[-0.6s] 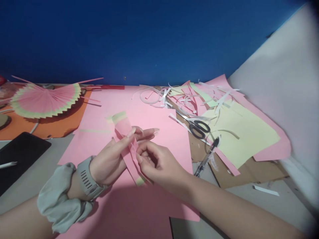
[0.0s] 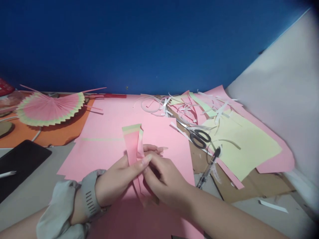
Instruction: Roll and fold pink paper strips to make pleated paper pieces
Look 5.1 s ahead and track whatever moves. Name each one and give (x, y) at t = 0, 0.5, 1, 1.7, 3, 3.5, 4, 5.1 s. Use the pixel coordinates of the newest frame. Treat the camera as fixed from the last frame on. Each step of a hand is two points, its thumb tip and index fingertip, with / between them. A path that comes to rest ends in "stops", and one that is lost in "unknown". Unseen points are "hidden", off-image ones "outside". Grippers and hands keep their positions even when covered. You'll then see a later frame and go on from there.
pink paper strip with green and yellow ends: (137, 161) (124, 149) (119, 148) (119, 139) (105, 153) (153, 195) (141, 192) (142, 211)
black and clear pen: (209, 168) (209, 168) (209, 168) (217, 169) (212, 164) (224, 168) (218, 170) (216, 170)
left hand: (150, 156)/(160, 150) (127, 134)/(138, 131) (124, 130)/(136, 129) (134, 134)/(142, 128) (146, 151)/(148, 142) (138, 144)/(149, 148) (150, 156)/(144, 168) (147, 162)/(140, 177)
right hand: (143, 169)/(146, 173) (141, 164)/(144, 174) (134, 170)/(137, 165) (144, 156)/(150, 160) (158, 141)/(154, 146) (163, 137)/(158, 144) (152, 149)/(153, 154) (149, 162)/(153, 173)

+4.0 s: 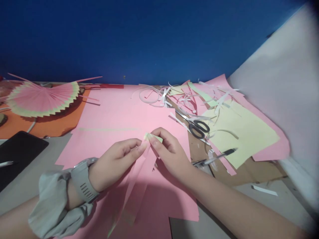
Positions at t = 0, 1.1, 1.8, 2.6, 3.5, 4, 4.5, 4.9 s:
pink paper strip with green and yellow ends: (139, 179) (140, 196) (137, 198) (140, 191) (141, 187) (142, 191) (141, 188) (141, 188)
left hand: (148, 146)/(142, 158) (144, 151)/(138, 166) (142, 150)/(134, 165) (147, 151)/(138, 165) stops
right hand: (150, 138)/(151, 144) (147, 151)/(151, 162) (143, 155)/(150, 159) (148, 146)/(148, 156) (147, 142)/(152, 155) (147, 142)/(152, 153) (146, 142)/(153, 154) (145, 144)/(152, 155)

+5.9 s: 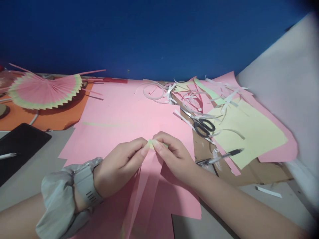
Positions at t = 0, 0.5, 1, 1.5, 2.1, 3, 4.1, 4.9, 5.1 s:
pink paper strip with green and yellow ends: (145, 185) (145, 188) (144, 184) (146, 184) (145, 187) (146, 185) (145, 180) (148, 177) (150, 179)
left hand: (149, 145)/(140, 159) (153, 152)/(141, 163) (153, 150)/(139, 162) (154, 150)/(142, 164) (154, 151)/(146, 165) (153, 150)/(147, 164) (153, 146)/(144, 161) (152, 146)/(147, 161) (154, 149)/(141, 162)
right hand: (154, 142)/(155, 153) (150, 142)/(156, 154) (152, 139)/(157, 150) (153, 139)/(156, 150) (150, 140)/(155, 152) (151, 141)/(156, 151) (156, 134)/(161, 146) (154, 138)/(158, 153) (155, 136)/(166, 151)

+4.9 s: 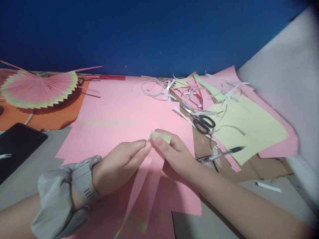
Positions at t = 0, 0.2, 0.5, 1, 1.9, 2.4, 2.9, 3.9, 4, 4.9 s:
pink paper strip with green and yellow ends: (148, 175) (149, 177) (150, 176) (151, 173) (152, 175) (152, 173) (149, 169) (150, 162) (150, 162) (154, 155)
left hand: (151, 144)/(146, 159) (153, 147)/(141, 160) (153, 148)/(138, 161) (154, 148)/(139, 162) (152, 148)/(137, 161) (152, 145)/(142, 161) unknown
right hand: (153, 136)/(157, 151) (154, 133)/(165, 148) (155, 133)/(166, 148) (157, 131)/(169, 148) (157, 132)/(161, 147) (151, 140)/(148, 152) (145, 147)/(163, 158) (151, 140)/(162, 155) (151, 139)/(161, 155) (156, 132)/(143, 138)

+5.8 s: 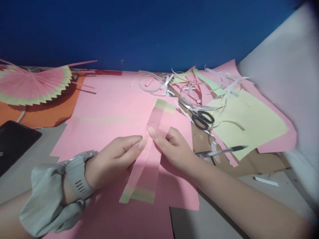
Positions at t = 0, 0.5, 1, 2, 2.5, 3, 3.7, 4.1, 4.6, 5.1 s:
pink paper strip with green and yellow ends: (151, 151) (150, 147) (151, 149) (150, 142) (149, 136) (158, 126) (162, 123) (161, 127) (161, 135) (166, 131)
right hand: (150, 132)/(159, 147) (144, 137)/(163, 150) (149, 133)/(164, 148) (144, 138)/(144, 158) (140, 147)/(145, 163) unknown

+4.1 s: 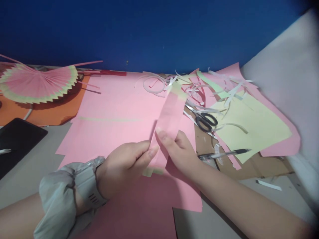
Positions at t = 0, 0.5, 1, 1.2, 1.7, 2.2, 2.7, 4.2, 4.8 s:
pink paper strip with green and yellow ends: (166, 127) (166, 136) (171, 132) (170, 133) (171, 133) (170, 132) (176, 130) (170, 116) (190, 106)
left hand: (159, 146)/(147, 166) (158, 150)/(152, 162) (157, 149)/(153, 160) (156, 149)/(152, 160) (156, 147)/(157, 161) (158, 149)/(158, 156) (157, 144)/(154, 158) (154, 142)/(155, 159) (155, 142)/(159, 150)
right hand: (159, 130)/(150, 137) (162, 125)/(159, 133) (168, 116)/(160, 127) (169, 117)/(164, 130) (172, 116)/(164, 126) (172, 116)/(167, 124) (176, 116)/(173, 128) (160, 129)/(152, 152) (165, 122)/(161, 140)

